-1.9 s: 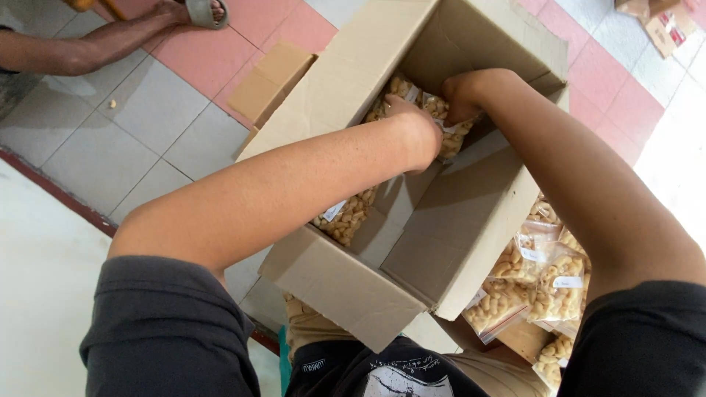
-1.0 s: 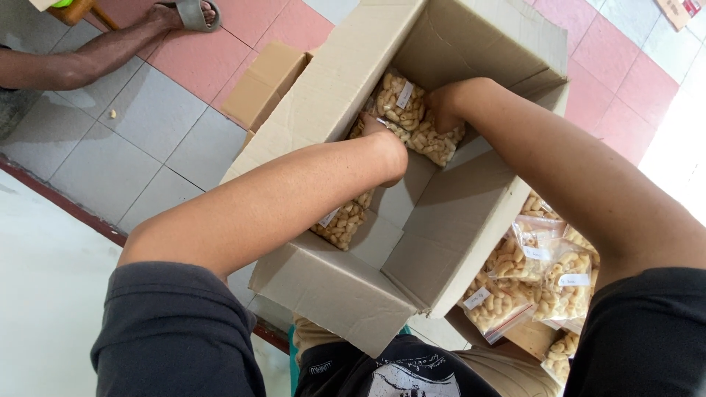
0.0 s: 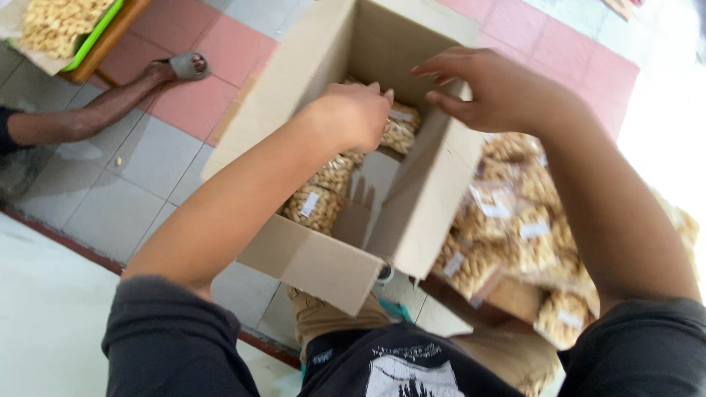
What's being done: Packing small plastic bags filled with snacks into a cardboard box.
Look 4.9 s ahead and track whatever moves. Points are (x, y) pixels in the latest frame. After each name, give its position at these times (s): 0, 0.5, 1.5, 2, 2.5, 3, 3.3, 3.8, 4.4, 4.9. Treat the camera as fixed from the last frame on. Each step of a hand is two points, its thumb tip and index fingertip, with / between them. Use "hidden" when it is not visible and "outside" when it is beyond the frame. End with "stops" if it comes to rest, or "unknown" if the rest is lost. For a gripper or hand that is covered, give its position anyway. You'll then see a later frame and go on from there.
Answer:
clear labeled bag of snacks: (468, 268) (468, 268) (486, 274) (493, 282) (547, 324) (553, 319) (543, 314) (542, 315) (570, 312) (581, 326)
left hand: (381, 128)/(386, 102) (560, 378)/(580, 335) (485, 287)/(494, 268) (489, 308)/(493, 287) (544, 308)/(545, 300) (560, 314)/(552, 301) (561, 313)/(553, 312) (554, 316)/(552, 305) (566, 334)/(564, 282) (573, 338)/(566, 262)
right hand: (432, 99)/(416, 75) (657, 288)/(658, 272) (488, 283)/(492, 284) (501, 300)/(507, 304) (566, 322)/(581, 300) (576, 312)/(569, 310) (563, 305)/(558, 304) (563, 304)/(561, 303) (615, 308)/(631, 308) (597, 351)/(603, 306)

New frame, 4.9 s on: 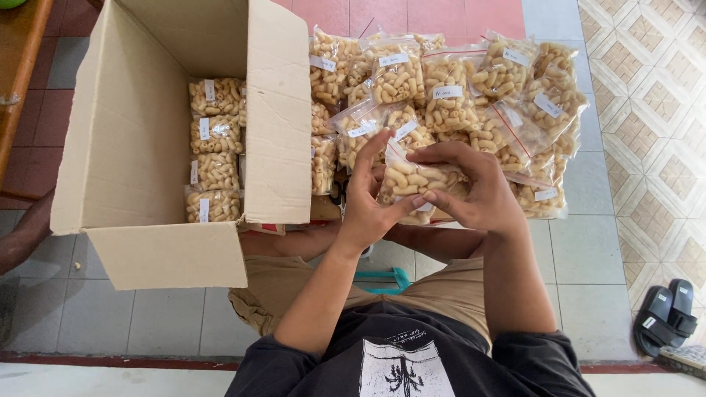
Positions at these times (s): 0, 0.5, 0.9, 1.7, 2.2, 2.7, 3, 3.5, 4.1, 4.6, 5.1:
clear labeled bag of snacks: (417, 183) (415, 186) (413, 185) (418, 183) (412, 182) (418, 186) (412, 187) (421, 185) (378, 186) (263, 190) (177, 156)
left hand: (422, 200)/(383, 133) (425, 206)/(394, 150) (420, 193)/(393, 150) (424, 192)/(405, 156) (415, 186)/(397, 158) (416, 185)/(405, 164) (411, 184)/(400, 168) (421, 195)/(406, 160) (381, 199)/(355, 156) (280, 201)/(250, 153) (173, 154)/(161, 122)
right hand: (424, 196)/(419, 153) (434, 185)/(432, 164) (439, 189)/(448, 155) (437, 186)/(463, 143) (441, 182)/(445, 156) (449, 177)/(450, 164) (442, 184)/(442, 160) (454, 173)/(463, 160) (406, 162)/(412, 141) (291, 216)/(280, 150) (182, 162)/(200, 131)

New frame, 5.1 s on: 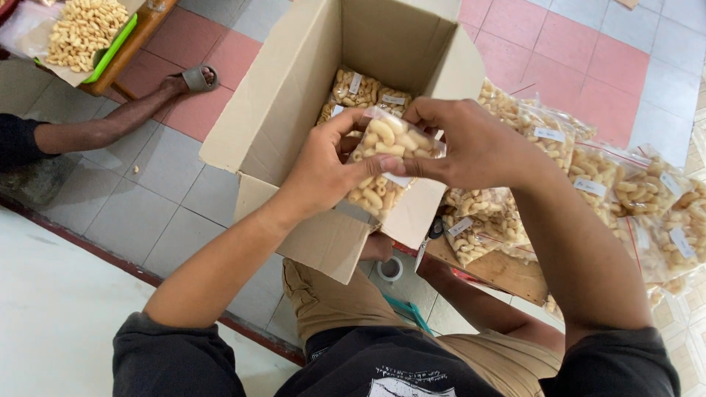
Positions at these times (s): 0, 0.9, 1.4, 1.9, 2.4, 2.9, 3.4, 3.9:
clear labeled bag of snacks: (388, 161) (361, 135) (373, 142) (371, 146) (372, 146) (371, 148) (371, 147) (377, 161)
left hand: (394, 161)/(385, 124) (340, 175)/(347, 146) (338, 170)/(355, 153) (332, 178)/(353, 162) (334, 179)/(360, 166) (332, 180)/(357, 169) (355, 157)/(367, 138) (397, 155)/(401, 118)
right hand: (390, 168)/(409, 145) (361, 130)/(370, 117) (381, 134)/(386, 113) (387, 126)/(368, 123) (386, 122)/(380, 126) (381, 119)/(365, 120) (367, 87)/(355, 82) (431, 88)/(411, 68)

